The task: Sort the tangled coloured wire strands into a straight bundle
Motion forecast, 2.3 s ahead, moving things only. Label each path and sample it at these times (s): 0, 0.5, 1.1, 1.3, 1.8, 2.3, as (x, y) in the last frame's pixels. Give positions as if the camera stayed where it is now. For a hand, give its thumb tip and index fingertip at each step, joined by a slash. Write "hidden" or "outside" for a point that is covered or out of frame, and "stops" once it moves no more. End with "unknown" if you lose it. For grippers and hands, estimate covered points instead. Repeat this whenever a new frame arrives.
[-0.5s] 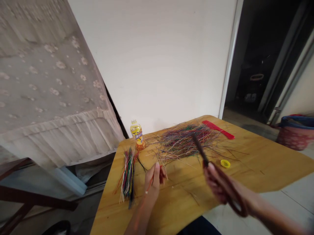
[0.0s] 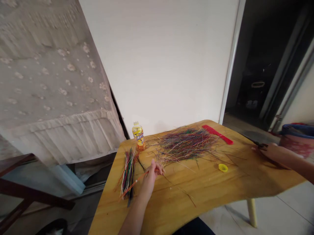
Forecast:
large scissors with reddish-brown handles: (234, 156) (251, 145) stops
small bunch of orange wire strands: (138, 181) (146, 169) (156, 170) (157, 172) (158, 157) (160, 153)
left hand: (154, 159)/(160, 174) (168, 169)/(166, 192) (174, 179)/(165, 200) (175, 181)/(165, 203) (161, 162)/(163, 171) (160, 161)/(164, 166)

